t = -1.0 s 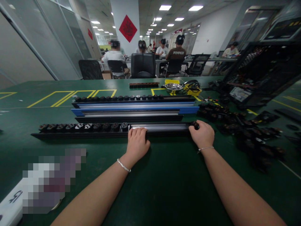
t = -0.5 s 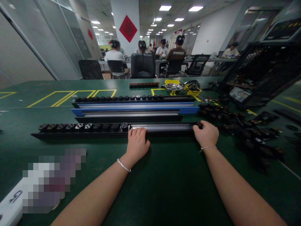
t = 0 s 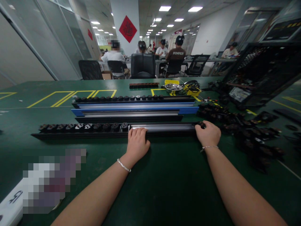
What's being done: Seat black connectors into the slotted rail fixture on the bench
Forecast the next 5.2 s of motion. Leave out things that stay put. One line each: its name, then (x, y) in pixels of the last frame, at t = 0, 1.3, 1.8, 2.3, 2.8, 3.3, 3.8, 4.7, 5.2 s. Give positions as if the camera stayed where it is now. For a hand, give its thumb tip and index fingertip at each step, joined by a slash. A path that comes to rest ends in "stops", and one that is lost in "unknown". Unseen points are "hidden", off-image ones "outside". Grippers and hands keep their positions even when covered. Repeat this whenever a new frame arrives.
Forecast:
black connector: (203, 126) (211, 125) (218, 125) (222, 126) (227, 127) hidden hidden hidden hidden
left hand: (146, 139)/(148, 130) (146, 139)/(148, 130) (146, 139)/(148, 130) (147, 139)/(148, 130) (147, 139)/(148, 130) (146, 139)/(148, 130) (146, 139)/(148, 130) (139, 134)/(136, 125) (138, 132)/(136, 124)
right hand: (199, 125)/(199, 125) (207, 126)/(207, 123) (212, 126)/(212, 123) unknown

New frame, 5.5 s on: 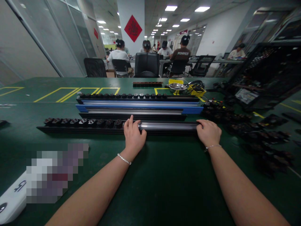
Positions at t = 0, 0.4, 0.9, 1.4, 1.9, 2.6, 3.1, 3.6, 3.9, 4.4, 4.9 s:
black connector: (127, 122) (130, 123) (131, 122) (136, 123) (137, 123) (140, 123) (143, 123) (145, 123) (147, 123) (150, 124) (152, 124)
left hand: (141, 130)/(139, 122) (141, 132)/(137, 122) (142, 133)/(137, 123) (144, 134)/(141, 126) (144, 136)/(143, 125) (146, 136)/(145, 124) (147, 136)/(148, 125) (147, 138)/(150, 127) (147, 139)/(151, 128) (146, 139)/(148, 126) (147, 138)/(150, 124)
right hand: (200, 125)/(196, 122) (200, 125)/(196, 122) (200, 125)/(196, 122) (200, 126)/(196, 122) (200, 125)/(196, 122) (200, 125)/(196, 122) (200, 126)/(196, 122) (200, 125)/(196, 122) (200, 125)/(196, 122) (188, 126)/(184, 122) (162, 137)/(156, 129)

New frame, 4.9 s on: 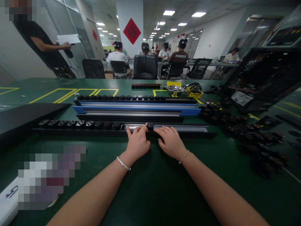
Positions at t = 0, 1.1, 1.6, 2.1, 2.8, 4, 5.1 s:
black connector: (150, 126) (154, 127) (157, 126) (159, 127) (163, 126) (168, 126) (178, 127)
left hand: (146, 140)/(149, 126) (146, 141)/(150, 132) stops
right hand: (160, 139)/(155, 131) (163, 138)/(156, 131) (166, 137)/(160, 131) (168, 136)/(162, 131) (169, 135)/(165, 132) (172, 133)/(170, 133) (173, 127)/(174, 124)

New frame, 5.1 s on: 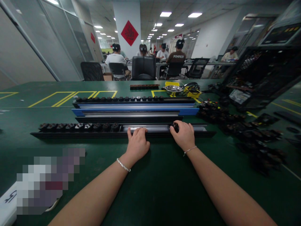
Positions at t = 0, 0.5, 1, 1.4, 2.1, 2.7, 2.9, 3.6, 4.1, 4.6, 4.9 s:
black connector: (176, 127) (180, 127) (182, 126) (184, 126) (186, 125) (189, 125) (190, 125) (193, 125) (195, 125) (198, 125) (201, 125)
right hand: (171, 127)/(173, 124) (177, 126)/(177, 124) (177, 126)/(180, 123) (180, 126)/(182, 122) (183, 126)/(185, 121) (186, 126)/(188, 121) (187, 126)/(189, 121) (190, 126)/(192, 121) (192, 126)/(194, 121) (195, 126)/(196, 121) (197, 126)/(199, 121)

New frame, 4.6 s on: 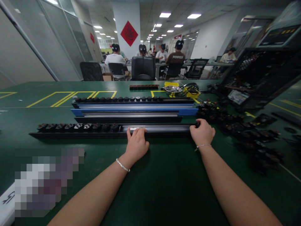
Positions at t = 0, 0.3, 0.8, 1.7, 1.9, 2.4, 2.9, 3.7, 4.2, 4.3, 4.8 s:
black connector: (198, 125) (200, 125) (203, 124) (206, 124) (207, 125) (213, 125) (216, 125) (230, 130) hidden hidden hidden
right hand: (194, 127)/(196, 121) (197, 126)/(198, 121) (200, 127)/(201, 122) (202, 126)/(204, 121) (203, 126)/(205, 121) (207, 126)/(211, 122) (210, 126)/(214, 122) (225, 134)/(227, 128) (198, 123)/(194, 121) (195, 124)/(191, 123) (195, 124)/(192, 123)

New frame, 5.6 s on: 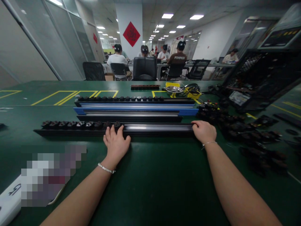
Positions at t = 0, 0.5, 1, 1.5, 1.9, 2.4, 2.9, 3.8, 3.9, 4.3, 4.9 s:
black connector: (117, 126) (118, 125) (117, 125) (120, 126) (122, 126) (123, 125) (125, 125) (128, 125) (129, 125) (131, 125) (132, 125)
left hand: (126, 136)/(121, 127) (127, 137)/(122, 126) (127, 137)/(122, 126) (128, 137)/(124, 125) (129, 137)/(126, 126) (130, 137)/(128, 126) (131, 137)/(130, 126) (132, 137)/(133, 126) (132, 138)/(133, 127) (132, 138)/(135, 128) (132, 138)/(134, 130)

